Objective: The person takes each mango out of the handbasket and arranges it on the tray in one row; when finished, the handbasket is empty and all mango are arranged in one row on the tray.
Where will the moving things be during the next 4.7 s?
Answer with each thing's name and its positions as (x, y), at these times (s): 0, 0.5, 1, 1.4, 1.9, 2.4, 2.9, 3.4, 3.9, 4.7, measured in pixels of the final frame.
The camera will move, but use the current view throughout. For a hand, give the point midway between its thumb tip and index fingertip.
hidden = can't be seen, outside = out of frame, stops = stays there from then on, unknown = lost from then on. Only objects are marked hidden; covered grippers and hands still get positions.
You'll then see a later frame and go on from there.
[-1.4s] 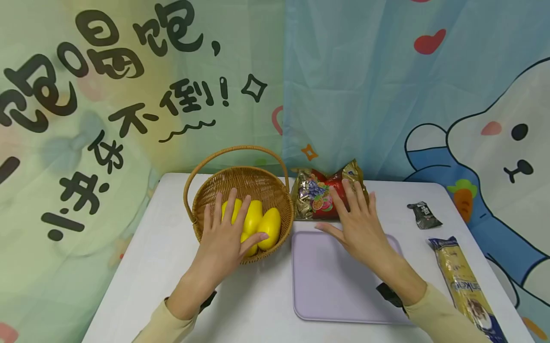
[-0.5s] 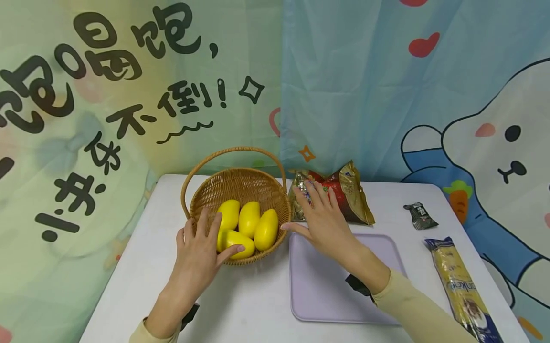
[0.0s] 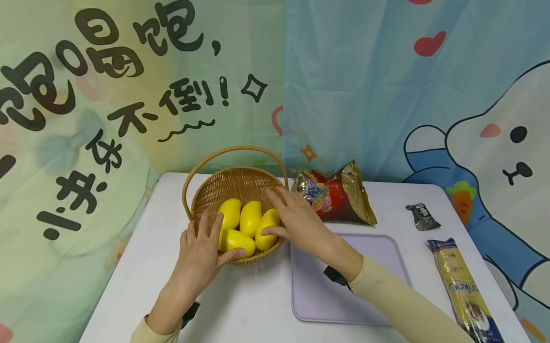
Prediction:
yellow mango: (267, 230) (267, 230) (263, 231) (262, 231) (263, 230) (266, 215) (293, 204) (318, 211) (315, 232) (305, 248)
right hand: (272, 210) (264, 223) (265, 229) (266, 234) (266, 229) (267, 216) (295, 205) (319, 211) (317, 232) (308, 248)

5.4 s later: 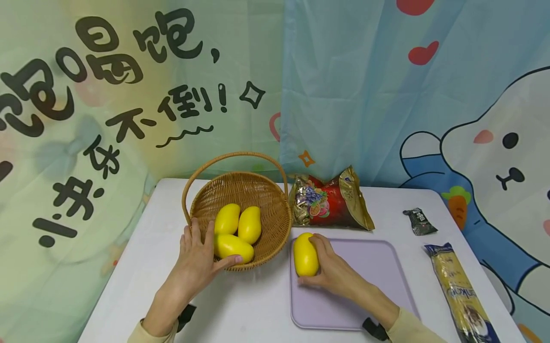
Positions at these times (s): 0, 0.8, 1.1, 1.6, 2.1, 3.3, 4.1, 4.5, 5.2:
yellow mango: (250, 225) (250, 225) (250, 225) (250, 225) (250, 225) (247, 224) (247, 223) (248, 221) (254, 212)
right hand: (309, 255) (309, 252) (312, 232) (285, 207) (261, 204) (257, 228) (254, 221) (254, 220) (259, 211)

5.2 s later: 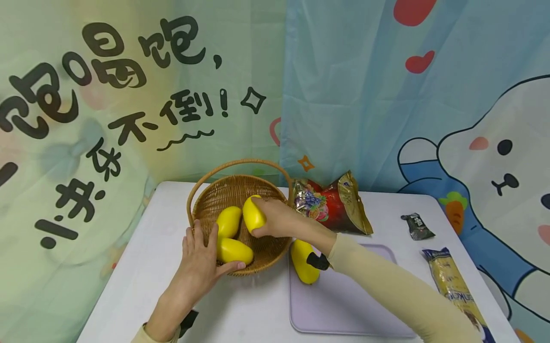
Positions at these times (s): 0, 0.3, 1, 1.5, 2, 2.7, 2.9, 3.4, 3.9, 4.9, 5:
yellow mango: (254, 215) (264, 214) (310, 214) (335, 241) (331, 256) (326, 260) stops
right hand: (259, 214) (269, 213) (317, 215) (339, 239) (334, 251) (332, 257) (332, 258) (333, 260) (333, 253) (266, 226) (260, 228)

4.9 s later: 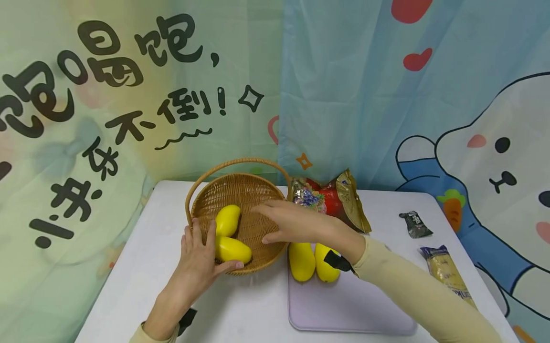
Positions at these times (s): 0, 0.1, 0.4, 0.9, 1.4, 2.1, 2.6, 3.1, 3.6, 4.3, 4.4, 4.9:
yellow mango: (233, 251) (233, 251) (233, 251) (232, 250) (231, 250) (232, 249) (233, 248) (243, 233) (266, 224) (324, 222) (331, 223) (350, 232)
right hand: (264, 224) (258, 226) (247, 236) (242, 245) (243, 249) (240, 247) (241, 247) (255, 233) (277, 224) (332, 224) (339, 225) (357, 234)

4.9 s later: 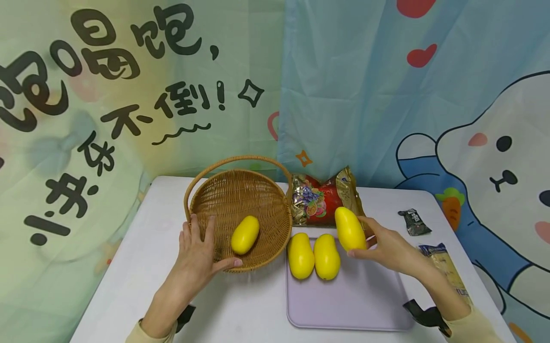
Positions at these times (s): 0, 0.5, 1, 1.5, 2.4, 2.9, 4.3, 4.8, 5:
yellow mango: (351, 231) (354, 248) (352, 254) (350, 257) (349, 258) (342, 250) stops
right hand: (357, 232) (360, 248) (358, 253) (357, 255) (357, 256) (361, 241) (257, 223) (255, 234) (253, 235)

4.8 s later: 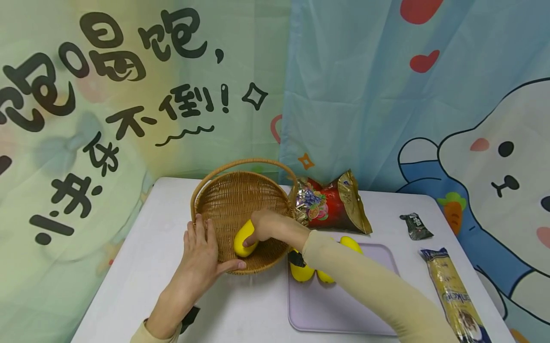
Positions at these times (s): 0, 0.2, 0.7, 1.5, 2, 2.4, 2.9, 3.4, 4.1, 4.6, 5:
yellow mango: (246, 238) (246, 238) (239, 231) (235, 230) (239, 230) (246, 226) (259, 218) (296, 220) (363, 231) (381, 246) (379, 254)
right hand: (257, 236) (256, 237) (251, 233) (244, 228) (246, 227) (252, 224) (265, 219) (302, 223) (366, 231) (383, 244) (381, 253)

